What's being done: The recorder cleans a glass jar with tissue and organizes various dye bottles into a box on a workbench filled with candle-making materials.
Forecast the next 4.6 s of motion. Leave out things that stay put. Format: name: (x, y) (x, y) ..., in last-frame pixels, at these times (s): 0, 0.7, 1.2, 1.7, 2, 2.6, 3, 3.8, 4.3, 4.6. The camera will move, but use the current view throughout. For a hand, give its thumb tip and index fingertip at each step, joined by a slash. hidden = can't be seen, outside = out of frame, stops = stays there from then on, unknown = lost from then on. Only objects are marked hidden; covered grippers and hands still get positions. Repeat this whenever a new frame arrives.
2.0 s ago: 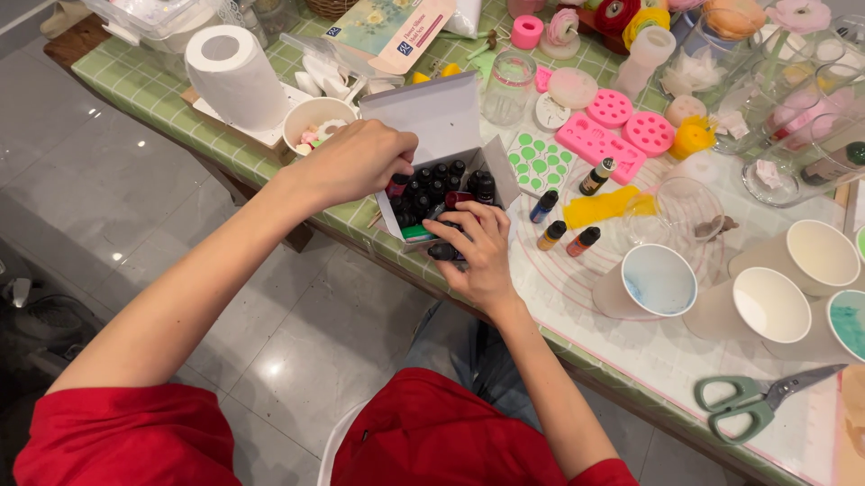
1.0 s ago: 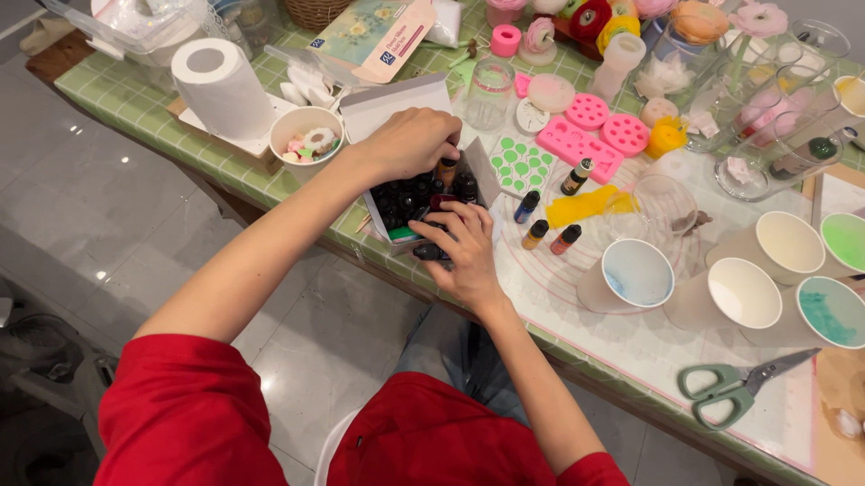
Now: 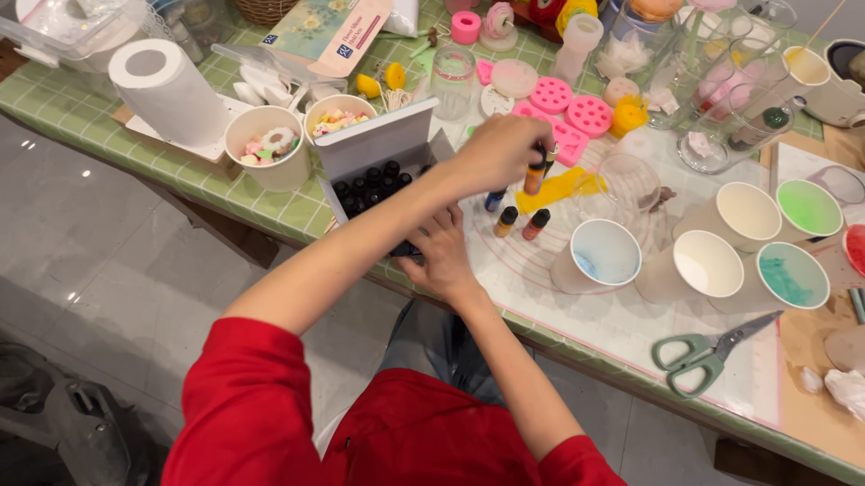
white cardboard dye box: (385, 182) (386, 216) (400, 192) (396, 190) (398, 189) (395, 182) (394, 184) (408, 194) (402, 189) (400, 187)
orange-label dye bottle: (535, 173) (518, 207) stops
black dye bottle: (404, 248) (402, 251) (403, 248) (403, 249) (403, 250) (403, 247) (408, 249) (456, 249) (453, 248) (440, 247)
dark red dye bottle: (412, 195) (412, 195) (412, 195) (412, 195) (412, 195) (412, 195) (412, 195) (395, 208) (352, 188) (352, 188)
red-label dye bottle: hidden hidden hidden (409, 173) (405, 169) (397, 161) hidden hidden hidden hidden
left hand: (537, 154)/(546, 142) (470, 181)/(485, 188) (402, 177)/(412, 171) (413, 159)/(404, 152) (397, 166)/(408, 155) (400, 142)/(389, 136) (412, 155)/(396, 142) (391, 218)/(410, 216) (360, 185)/(384, 179) (383, 176)/(394, 160)
right hand: (401, 259)/(397, 229) (400, 259)/(387, 224) (400, 255)/(388, 224) (400, 256)/(387, 224) (401, 256)/(387, 223) (401, 254)/(388, 217) (405, 254)/(391, 219) (439, 239)/(439, 237) (437, 240)/(435, 237) (425, 243)/(423, 238)

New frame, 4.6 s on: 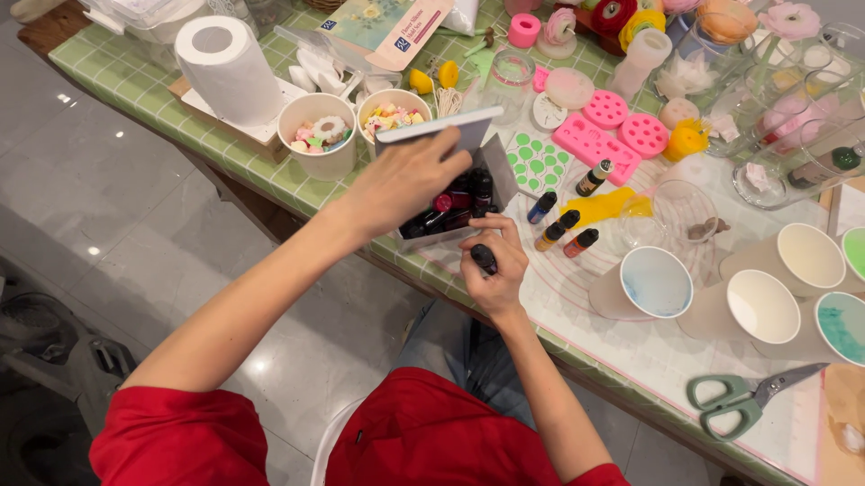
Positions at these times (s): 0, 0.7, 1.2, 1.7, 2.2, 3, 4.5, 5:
purple-label dye bottle: hidden hidden hidden hidden hidden hidden (443, 177) (420, 195)
left hand: (437, 180)/(451, 165) (448, 182)/(449, 170) (428, 184)/(435, 175) (415, 179)/(427, 176) (410, 189)/(405, 184) (381, 158)/(402, 150) (427, 192)/(432, 182) (415, 212)/(425, 193)
right hand: (469, 251)/(468, 247) (455, 259)/(451, 241) (474, 254)/(470, 251) (469, 254)/(465, 252) (465, 255)/(463, 248) (464, 250)/(462, 245) (474, 244)/(466, 217) (471, 242)/(464, 217)

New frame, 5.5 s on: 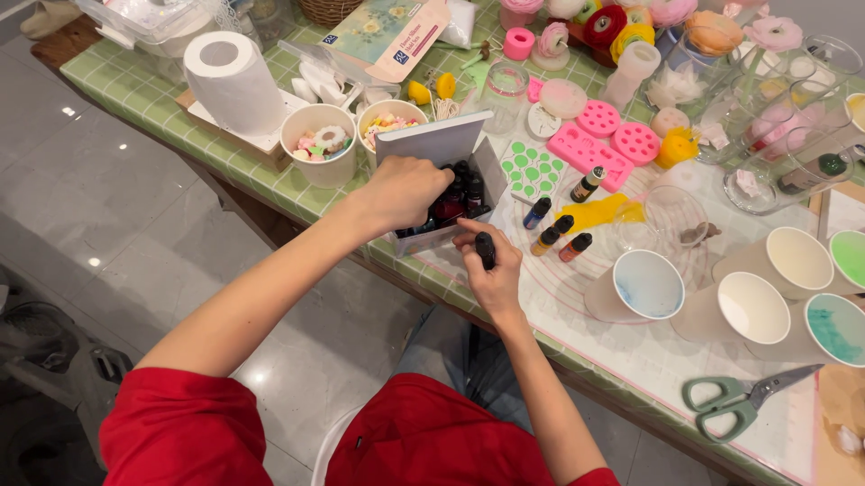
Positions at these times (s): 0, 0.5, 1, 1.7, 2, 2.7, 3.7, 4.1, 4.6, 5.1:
black dye bottle: (485, 250) (489, 249) (490, 248) (492, 249) (495, 251) (492, 252) (499, 252) (499, 254) (500, 251) (510, 252)
dark red dye bottle: hidden hidden hidden hidden hidden hidden (461, 205) (452, 152) hidden hidden
left hand: (418, 199)/(431, 188) (439, 205)/(447, 189) (452, 196)/(457, 189) (430, 207)/(433, 202) (434, 220)/(434, 218) (426, 218)/(427, 213) (456, 223)/(461, 199) (455, 164)/(458, 161) (460, 220)/(462, 195) (448, 205)/(462, 186)
right hand: (469, 246)/(462, 220) (471, 248)/(463, 224) (473, 247)/(464, 223) (475, 253)/(464, 237) (479, 258)/(466, 240) (479, 256)/(464, 234) (490, 259)/(480, 225) (489, 259)/(481, 228) (488, 257)/(481, 225) (493, 252)/(486, 218)

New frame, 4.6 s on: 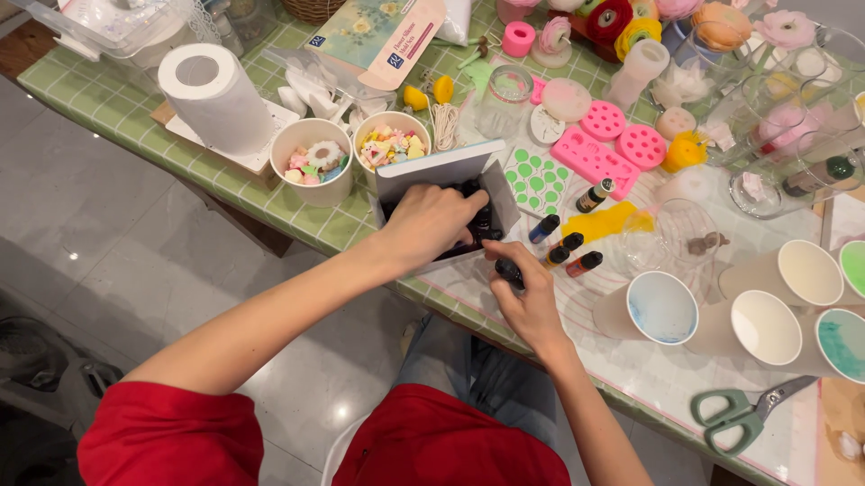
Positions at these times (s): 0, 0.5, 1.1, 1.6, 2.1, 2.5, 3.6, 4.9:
black dye bottle: (510, 273) (519, 273) (498, 225) (489, 216) (497, 216) (505, 208) (479, 262) (515, 260)
dark red dye bottle: hidden hidden hidden (456, 209) (451, 179) (460, 237) hidden hidden
left hand: (466, 240)/(467, 213) (453, 224)/(467, 203) (447, 227)/(445, 226) (440, 213)/(450, 184) (443, 201)/(450, 174) (430, 241)/(437, 234) (434, 243)/(434, 229) (431, 242)/(442, 237)
right hand: (497, 278)/(488, 246) (501, 273)/(494, 238) (483, 229)/(500, 225) (483, 231)/(502, 223) (476, 235)/(492, 214) (485, 223)/(492, 219) (474, 276)/(468, 242) (496, 262)/(489, 226)

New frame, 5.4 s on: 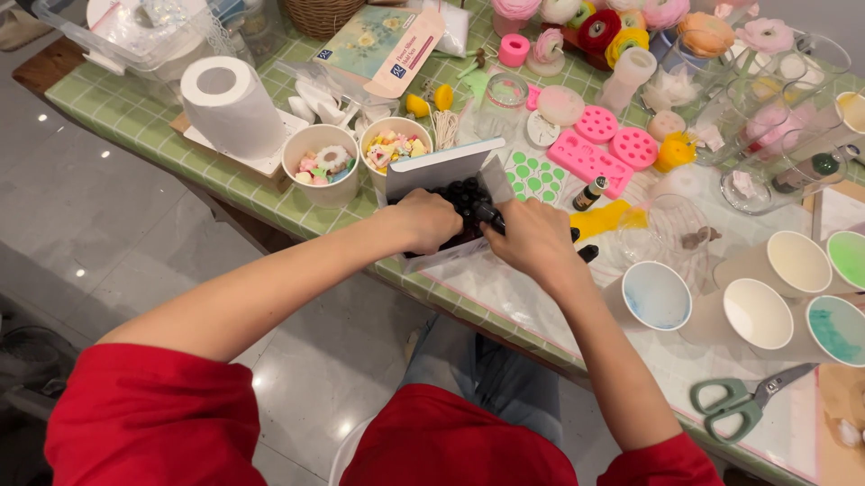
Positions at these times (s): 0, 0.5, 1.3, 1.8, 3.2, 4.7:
black dye bottle: (491, 217) (490, 214) (510, 197) (503, 206) (504, 236) (459, 227)
left hand: (426, 239)/(433, 236) (428, 241)/(436, 235) (439, 229)/(450, 227) (430, 223)/(434, 208) (425, 255)/(446, 247) (405, 234)/(419, 229)
right hand: (484, 230)/(503, 228) (475, 233)/(493, 231) (500, 218)/(516, 193) (490, 225)/(501, 199) (477, 242)/(473, 224) (443, 243)/(456, 228)

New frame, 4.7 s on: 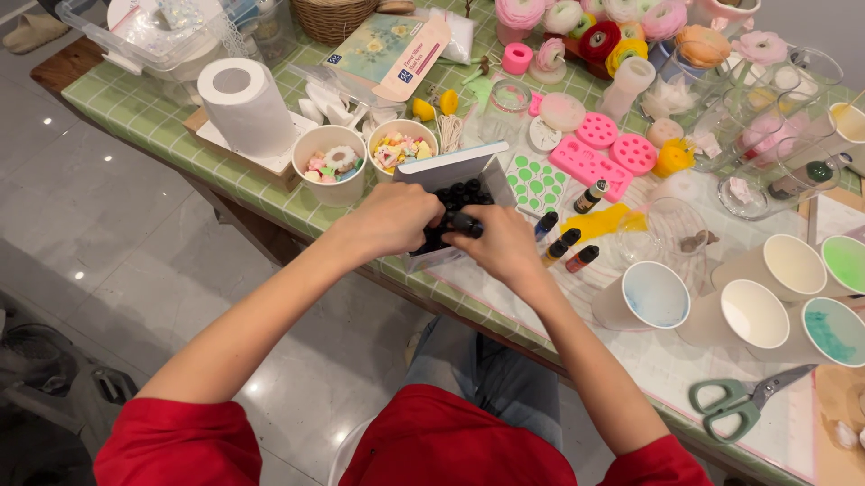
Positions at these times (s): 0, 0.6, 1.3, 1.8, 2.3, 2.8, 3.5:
black dye bottle: (464, 224) (522, 197) (461, 217) hidden hidden hidden hidden
pink-red label dye bottle: hidden hidden hidden hidden (415, 186) (478, 217) hidden
left hand: (411, 230)/(425, 226) (434, 193)/(417, 186) (396, 201)/(400, 195) (409, 200)/(411, 204) (401, 177)/(402, 162) (456, 197)/(473, 190) (392, 186)/(401, 178)
right hand: (448, 239)/(461, 225) (519, 172)/(506, 203) (445, 233)/(453, 212) (459, 238)/(457, 198) (479, 240)/(477, 212) (489, 252)/(485, 221) (473, 279)/(482, 232)

